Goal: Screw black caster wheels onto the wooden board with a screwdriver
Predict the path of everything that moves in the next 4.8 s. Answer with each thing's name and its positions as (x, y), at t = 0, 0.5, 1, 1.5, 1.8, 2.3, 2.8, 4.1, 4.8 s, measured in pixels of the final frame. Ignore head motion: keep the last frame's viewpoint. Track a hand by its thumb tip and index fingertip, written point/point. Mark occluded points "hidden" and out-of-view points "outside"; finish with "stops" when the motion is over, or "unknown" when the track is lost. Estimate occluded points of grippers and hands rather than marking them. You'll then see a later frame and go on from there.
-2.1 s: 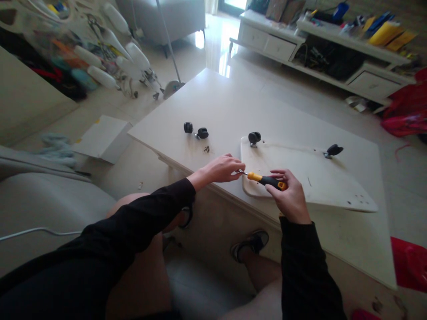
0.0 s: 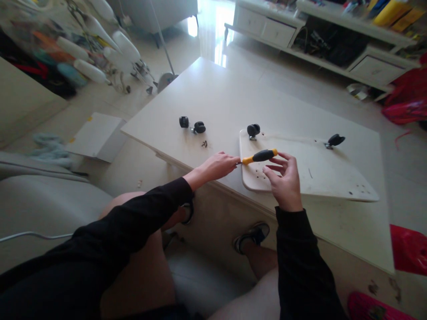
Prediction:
yellow and black screwdriver: (256, 157) (254, 154) (253, 151) (253, 152) (251, 149) (249, 145) (262, 146) (311, 148) (328, 153)
left hand: (236, 167)/(238, 164) (231, 158)/(232, 161) (237, 162)/(231, 163) (240, 164)/(231, 169) (240, 164)/(232, 173) (243, 156)/(242, 173) (255, 161)/(249, 179) (195, 135)/(194, 121) (201, 138)/(201, 131)
right hand: (262, 166)/(276, 154) (262, 166)/(272, 158) (261, 167)/(266, 162) (259, 168)/(264, 164) (260, 168)/(263, 166) (259, 168)/(262, 167) (256, 162)/(252, 163) (276, 151)/(276, 148) (286, 155)/(286, 150)

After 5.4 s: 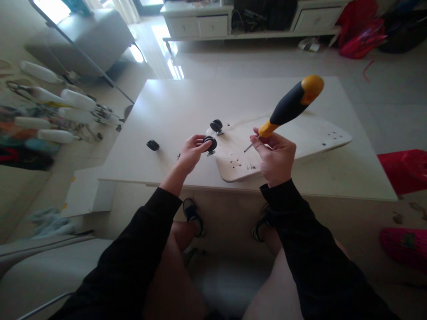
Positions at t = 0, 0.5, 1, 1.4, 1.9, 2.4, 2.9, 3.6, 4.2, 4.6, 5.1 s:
yellow and black screwdriver: (280, 116) (292, 130) (308, 136) (306, 138) (295, 135) (286, 137) (283, 137) (271, 132) (258, 127) (260, 128) (251, 130)
black caster wheel: (209, 144) (226, 149) (229, 153) (234, 154) (237, 152) (238, 154) (238, 155) (238, 156) (236, 154) stops
left hand: (211, 142)/(208, 139) (229, 146)/(224, 143) (232, 152)/(225, 148) (238, 154)/(231, 150) (243, 152)/(235, 148) (244, 156)/(236, 150) (245, 157)/(238, 150) (242, 158)/(238, 152) (241, 155)/(240, 150) (239, 155)/(234, 151) (240, 155)/(232, 151)
right hand: (251, 136)/(252, 129) (256, 139)/(269, 125) (270, 141)/(282, 132) (270, 144)/(283, 133) (265, 143)/(274, 133) (257, 146)/(266, 136) (255, 146)/(263, 137) (246, 148)/(255, 136) (242, 145)/(251, 134) (250, 138)/(251, 134) (232, 140)/(250, 127)

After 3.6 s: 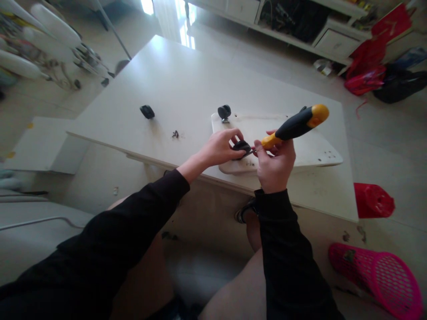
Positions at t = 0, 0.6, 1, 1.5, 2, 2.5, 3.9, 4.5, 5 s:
yellow and black screwdriver: (284, 132) (272, 124) (276, 124) (267, 123) (272, 128) (264, 120) (266, 125) (269, 130) (269, 127)
left hand: (244, 153)/(242, 145) (244, 149)/(244, 144) (241, 148)/(237, 143) (242, 149)/(236, 143) (242, 149)/(236, 143) (244, 149)/(241, 141) (230, 157)/(244, 144) stops
right hand: (254, 142)/(265, 133) (250, 138)/(262, 129) (262, 133)/(264, 128) (244, 129)/(266, 121) (255, 117)/(266, 110) (245, 116)/(269, 118) (284, 109)/(276, 100) (284, 107)/(285, 104) (268, 101)/(290, 100)

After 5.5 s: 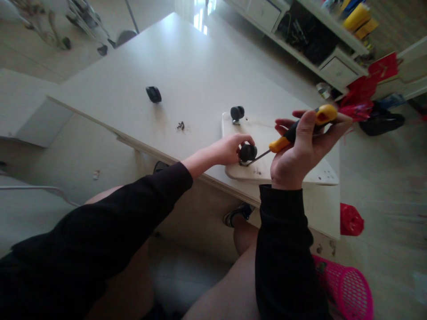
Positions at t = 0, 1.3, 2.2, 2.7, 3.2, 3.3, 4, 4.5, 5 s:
yellow and black screwdriver: (292, 135) (310, 134) (294, 159) (299, 160) (297, 160) (297, 160) (298, 157) (299, 155) (301, 144)
small dark screw: hidden hidden hidden hidden hidden hidden (184, 130) (205, 115) (234, 130)
left hand: (237, 158)/(254, 150) (235, 158)/(254, 146) (178, 121)/(179, 114) (163, 117)/(152, 93) (180, 130)/(181, 129) (180, 132)/(183, 131) (183, 131)/(183, 133) (205, 117)/(204, 119) (236, 132)/(231, 127)
right hand: (316, 107)/(319, 120) (338, 116)/(339, 115) (332, 155)/(318, 152) (334, 156)/(320, 152) (333, 153)/(318, 152) (332, 153)/(318, 152) unknown

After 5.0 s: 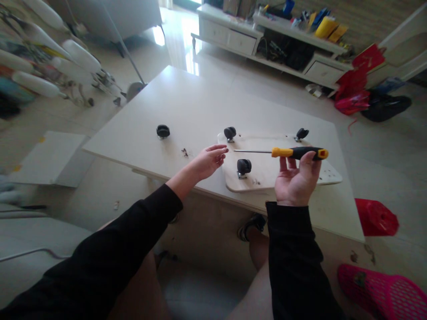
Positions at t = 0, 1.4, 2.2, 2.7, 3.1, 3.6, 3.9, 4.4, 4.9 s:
yellow and black screwdriver: (287, 153) (284, 155) (289, 156) (308, 159) (298, 158) (277, 158) (276, 156) (275, 157) (267, 149)
small dark screw: (228, 149) (231, 150) (235, 149) (239, 169) (239, 176) (238, 177) stops
left hand: (229, 151)/(225, 147) (233, 151)/(226, 148) (235, 151)/(229, 147) (236, 166)/(236, 160) (237, 168)/(237, 162) stops
right hand: (315, 149)/(310, 150) (309, 148)/(308, 153) (324, 149)/(313, 155) (345, 151)/(346, 155) (318, 152)/(341, 148) (283, 154)/(308, 144) (281, 153)/(306, 143) (280, 152)/(304, 142) (261, 144)/(289, 125)

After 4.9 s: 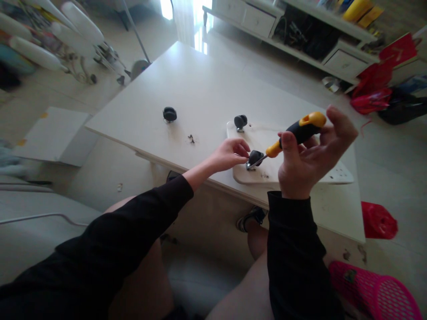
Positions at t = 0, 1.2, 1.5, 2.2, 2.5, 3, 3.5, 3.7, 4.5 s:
left hand: (249, 160)/(249, 153) (264, 164)/(265, 159) (264, 164)/(264, 162) (263, 163)/(265, 163) (267, 167)/(265, 164) (261, 161)/(271, 162) (268, 165)/(267, 160) (268, 161)/(263, 161) (267, 163)/(269, 162)
right hand: (283, 133)/(319, 112) (287, 135)/(319, 119) (299, 137)/(316, 120) (285, 137)/(307, 113) (288, 133)/(313, 120) (298, 138)/(317, 109) (287, 137)/(313, 111) (291, 136)/(312, 112) (285, 133)/(307, 122)

